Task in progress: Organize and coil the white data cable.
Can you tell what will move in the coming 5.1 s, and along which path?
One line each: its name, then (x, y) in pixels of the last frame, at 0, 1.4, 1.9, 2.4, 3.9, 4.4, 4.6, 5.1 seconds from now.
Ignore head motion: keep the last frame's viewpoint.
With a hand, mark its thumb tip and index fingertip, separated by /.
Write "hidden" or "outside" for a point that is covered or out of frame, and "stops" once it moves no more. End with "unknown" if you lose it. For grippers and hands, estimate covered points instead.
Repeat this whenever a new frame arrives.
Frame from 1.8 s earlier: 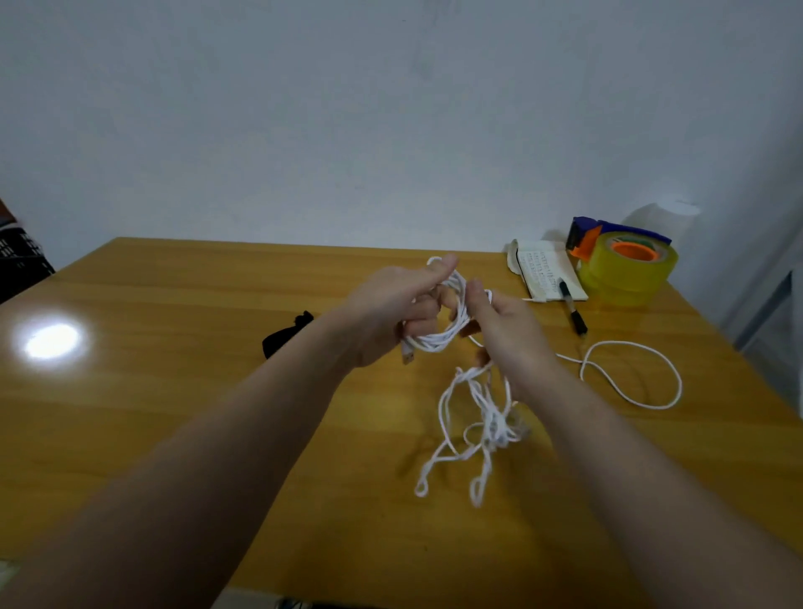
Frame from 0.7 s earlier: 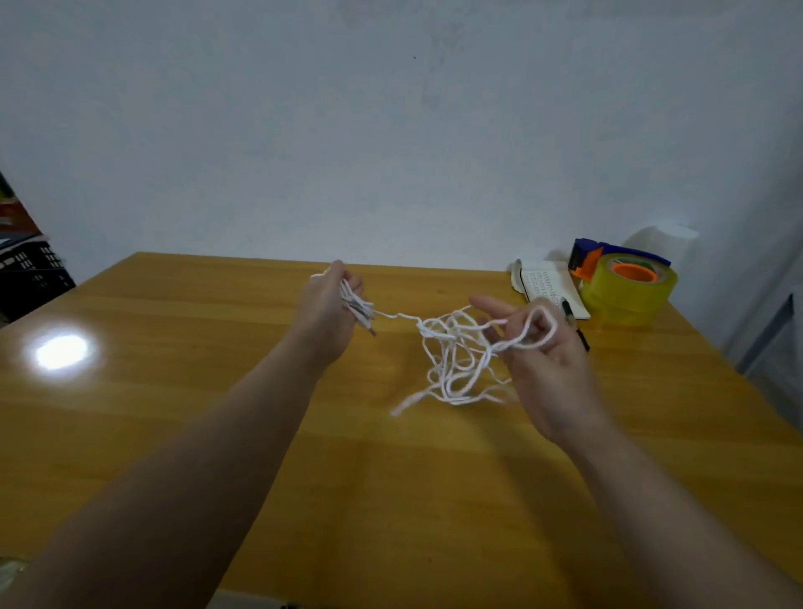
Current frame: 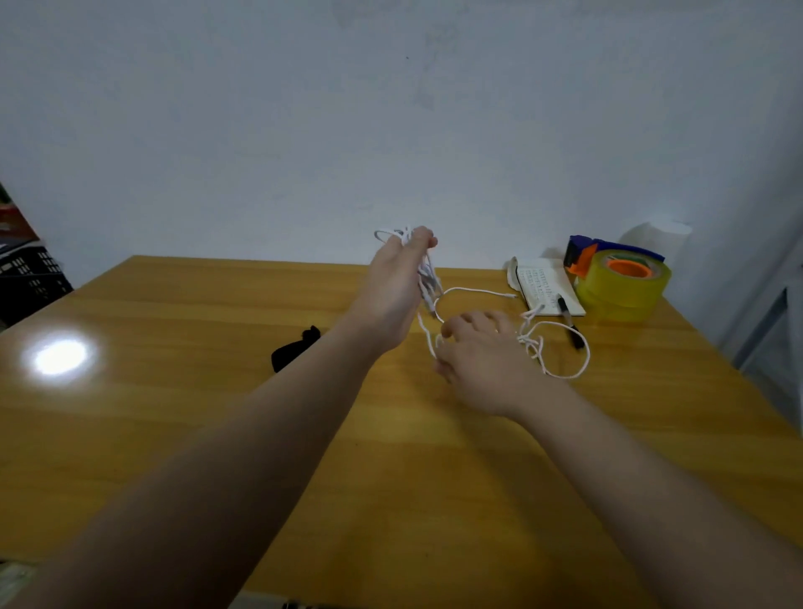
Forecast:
white data cable: (439, 308) (479, 358) (467, 335) (496, 279) (499, 295) (447, 333) (457, 352) (471, 370)
left hand: (420, 228)/(437, 240) (457, 336)/(427, 352) (411, 273)/(403, 294) (454, 181)/(443, 206) (399, 193)/(398, 225) (382, 185)/(387, 219) (398, 195)/(400, 230) (445, 228)/(421, 264)
right hand: (432, 357)/(435, 354) (506, 306)/(493, 329) (504, 288)/(488, 310) (495, 127)/(460, 158) (499, 252)/(492, 279) (512, 247)/(499, 246) (425, 265)/(418, 276) (455, 277)/(508, 314)

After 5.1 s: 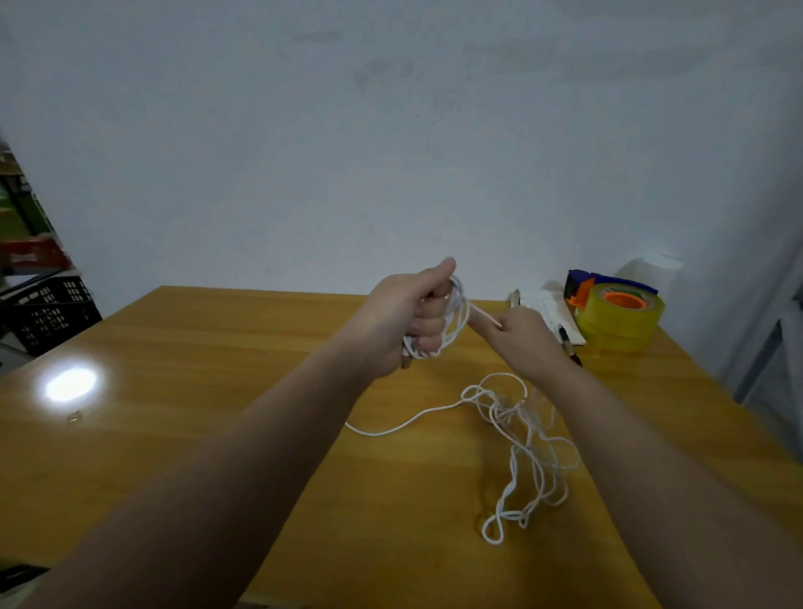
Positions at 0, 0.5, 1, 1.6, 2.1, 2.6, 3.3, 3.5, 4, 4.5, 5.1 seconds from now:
white data cable: (477, 389) (480, 386) (466, 378) (419, 384) (408, 375) (479, 337) (467, 335) (467, 327) (463, 347) (486, 416) (489, 412)
left hand: (453, 265)/(432, 295) (434, 265)/(454, 292) (370, 238)/(379, 246) (409, 265)/(418, 274) (370, 243)/(390, 244) (432, 287)/(447, 297) (406, 291)/(407, 291) (392, 299)/(400, 304) (398, 279)/(396, 279) (476, 306)/(477, 315) (488, 326)/(447, 361)
right hand: (462, 307)/(510, 340) (486, 326)/(507, 354) (479, 397)/(474, 406) (412, 353)/(433, 324) (397, 334)/(419, 354) (502, 353)/(505, 341) (509, 329)/(496, 332) (536, 316)/(518, 321) (474, 370)/(479, 354) (471, 370)/(468, 373) (496, 380)/(488, 359)

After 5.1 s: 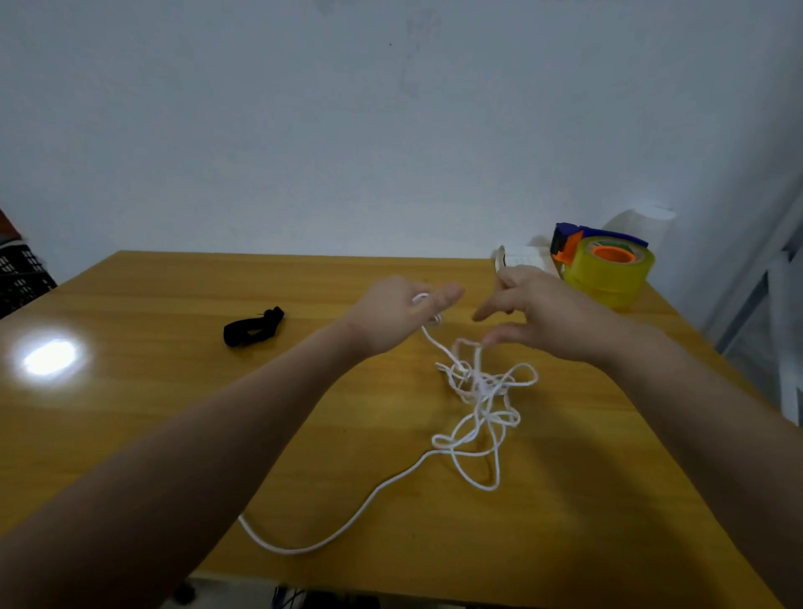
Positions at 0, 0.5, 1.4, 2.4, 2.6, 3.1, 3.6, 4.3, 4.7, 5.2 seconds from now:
white data cable: (467, 377) (437, 383) (437, 325) (422, 349) (425, 349) (449, 318) (474, 302) (461, 326) (424, 343) (465, 311)
left hand: (466, 282)/(422, 323) (418, 234)/(406, 299) (404, 293)/(376, 321) (404, 227)/(400, 225) (402, 259)/(388, 254) (484, 334)/(441, 333) (431, 300)/(405, 332) (429, 222)/(420, 243) (440, 253)/(429, 267) (483, 334)/(442, 310)
right hand: (475, 342)/(467, 319) (409, 360)/(416, 336) (539, 235)/(532, 278) (453, 377)/(426, 355) (458, 358)/(422, 338) (454, 311)/(460, 312) (501, 292)/(503, 310) (449, 352)/(462, 373) (419, 356)/(432, 342) (467, 314)/(481, 316)

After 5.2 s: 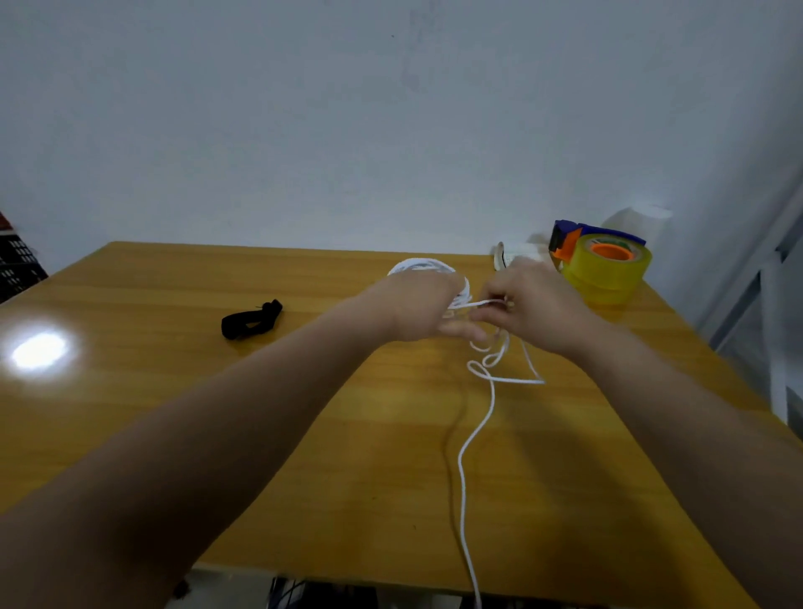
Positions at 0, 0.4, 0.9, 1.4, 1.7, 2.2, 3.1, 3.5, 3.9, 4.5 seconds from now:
white data cable: (467, 305) (461, 316) (443, 275) (427, 293) (430, 283) (443, 318) (454, 320) (451, 313) (451, 309) (433, 265)
left hand: (485, 328)/(444, 304) (426, 260)/(395, 292) (387, 247)/(367, 288) (421, 227)/(430, 244) (422, 204)/(436, 206) (455, 305)/(425, 302) (446, 276)/(421, 282) (377, 247)/(353, 249) (447, 335)/(424, 357) (373, 203)/(378, 212)
right hand: (469, 307)/(483, 310) (470, 312)/(468, 291) (495, 280)/(501, 309) (464, 303)/(463, 325) (429, 370)/(425, 370) (423, 355)/(436, 323) (514, 301)/(501, 272) (463, 338)/(466, 353) (541, 239)/(531, 272) (497, 315)/(482, 326)

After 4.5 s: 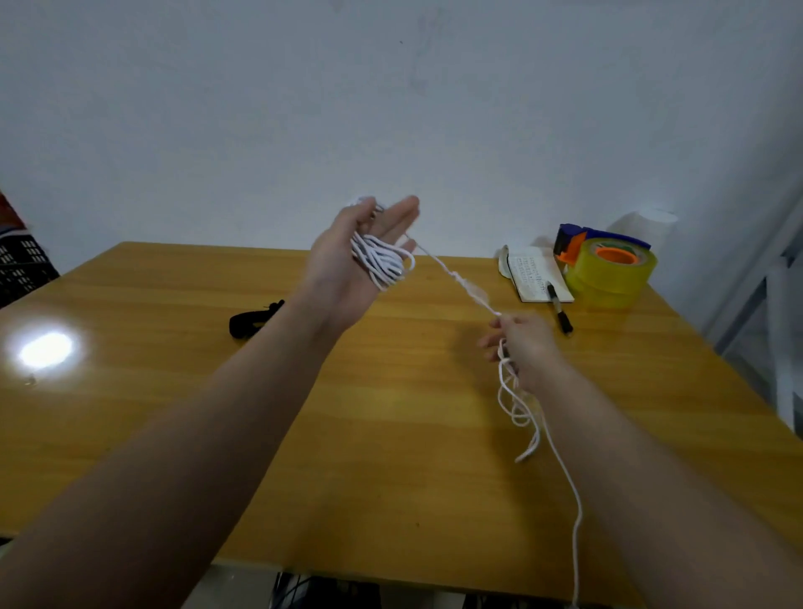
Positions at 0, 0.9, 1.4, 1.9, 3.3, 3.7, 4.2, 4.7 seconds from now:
white data cable: (439, 266) (429, 303) (380, 344) (431, 300) (404, 322) (421, 306) (443, 323) (456, 341)
left hand: (381, 205)/(386, 214) (398, 227)/(396, 229) (392, 249)/(391, 266) (432, 331)/(402, 328) (389, 236)/(399, 260) (437, 312)/(410, 318) (451, 343)/(412, 329) (452, 320)/(418, 355)
right hand: (502, 317)/(486, 327) (499, 267)/(498, 297) (380, 393)/(427, 395) (486, 248)/(515, 285) (424, 367)/(433, 385) (458, 323)/(446, 321) (499, 282)/(485, 307) (507, 313)/(498, 337)

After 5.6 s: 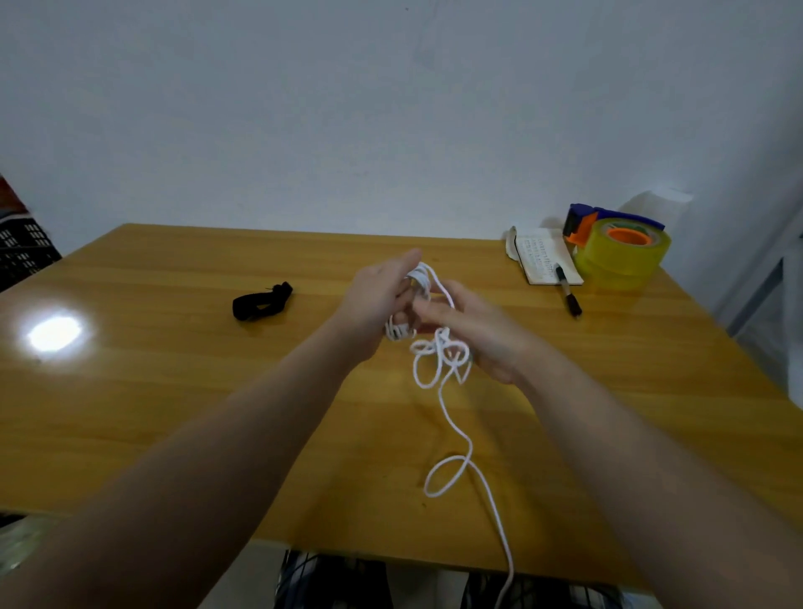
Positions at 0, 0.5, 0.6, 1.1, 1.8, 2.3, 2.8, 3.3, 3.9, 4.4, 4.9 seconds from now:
white data cable: (427, 326) (416, 293) (445, 308) (370, 259) (418, 310) (431, 293) (418, 269) (389, 282) (373, 334) (346, 272) (428, 314)
left hand: (418, 258)/(406, 284) (411, 242)/(394, 278) (448, 251)/(411, 291) (335, 173)/(351, 203) (435, 321)/(401, 336) (434, 271)/(422, 300) (394, 213)/(427, 225) (362, 221)/(376, 232) (365, 282)/(369, 293) (355, 251)/(357, 268) (464, 333)/(430, 336)
right hand: (410, 307)/(410, 290) (474, 293)/(481, 290) (501, 279)/(507, 280) (465, 354)/(472, 378) (505, 241)/(506, 270) (504, 252)/(505, 266) (400, 370)/(412, 339) (444, 321)/(448, 334) (435, 288)/(456, 285) (439, 349)/(427, 324) (450, 282)/(455, 277)

